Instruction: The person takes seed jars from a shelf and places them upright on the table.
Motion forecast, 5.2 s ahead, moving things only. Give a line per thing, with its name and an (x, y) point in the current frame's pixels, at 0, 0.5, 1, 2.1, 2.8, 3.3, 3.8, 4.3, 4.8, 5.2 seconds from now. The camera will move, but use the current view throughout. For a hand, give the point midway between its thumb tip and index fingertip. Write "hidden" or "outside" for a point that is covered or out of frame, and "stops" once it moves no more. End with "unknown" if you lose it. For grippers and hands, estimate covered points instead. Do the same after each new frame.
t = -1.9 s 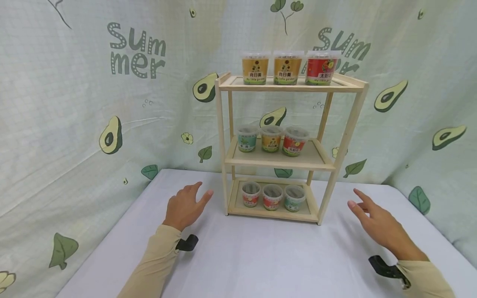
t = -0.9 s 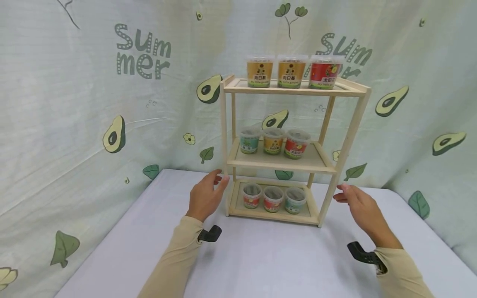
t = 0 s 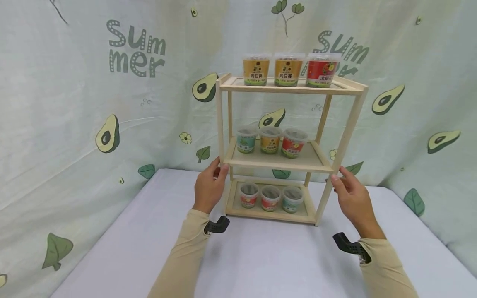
right hand: (342, 171) (341, 172) (343, 172) (344, 178) (345, 179) (347, 178) (350, 175) (365, 162) (385, 134) (398, 107)

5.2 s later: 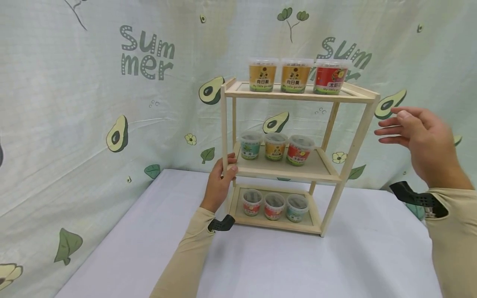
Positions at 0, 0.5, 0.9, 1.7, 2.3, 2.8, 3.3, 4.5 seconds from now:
red-label seed jar: (330, 77) (330, 77) (330, 77) (330, 77) (330, 77) (329, 77) (329, 78) (347, 65)
right hand: (399, 112) (401, 90) (400, 73) (375, 58) (349, 57) (341, 58) (343, 58) (363, 44)

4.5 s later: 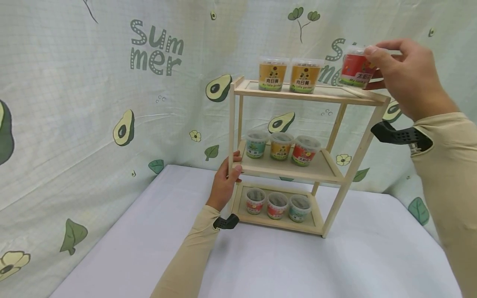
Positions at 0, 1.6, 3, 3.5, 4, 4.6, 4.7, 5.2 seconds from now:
red-label seed jar: (359, 67) (359, 92) (294, 182) (289, 189) (285, 192) (267, 207) (264, 208) (253, 215)
right hand: (376, 46) (378, 81) (304, 172) (297, 177) (292, 182) (271, 197) (268, 200) (255, 209)

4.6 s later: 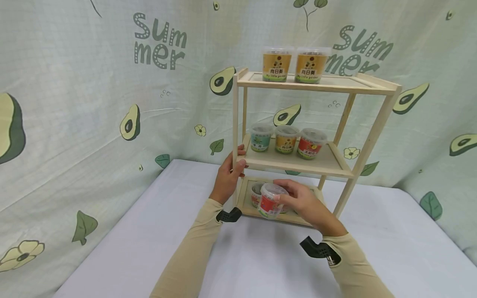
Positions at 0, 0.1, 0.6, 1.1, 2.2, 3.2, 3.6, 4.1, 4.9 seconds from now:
red-label seed jar: (271, 201) (269, 203) (258, 210) (251, 214) (248, 217) stops
right hand: (275, 192) (272, 194) (260, 203) (249, 210) (247, 213) (259, 205) (265, 197) (272, 192) (284, 186)

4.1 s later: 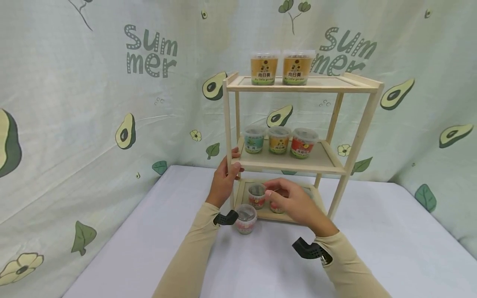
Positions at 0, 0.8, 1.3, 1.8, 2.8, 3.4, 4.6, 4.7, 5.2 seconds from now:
right hand: (267, 192) (277, 185) (285, 180) (299, 169) (321, 130) (337, 82) (331, 53) (328, 53) (317, 51)

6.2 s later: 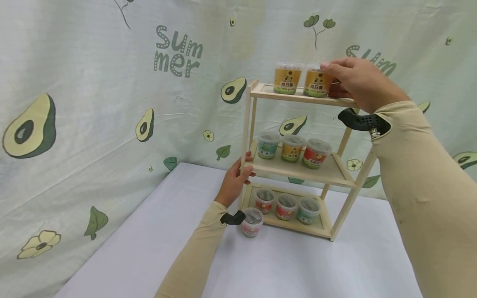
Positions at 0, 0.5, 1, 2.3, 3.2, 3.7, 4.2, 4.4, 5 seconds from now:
yellow-label seed jar: (319, 81) (321, 81) (323, 81) (329, 75) (340, 70) (349, 78) (348, 90) (346, 94) (337, 118)
right hand: (327, 64) (329, 65) (332, 62) (342, 57) (357, 51) (367, 61) (368, 72) (366, 77) (352, 102)

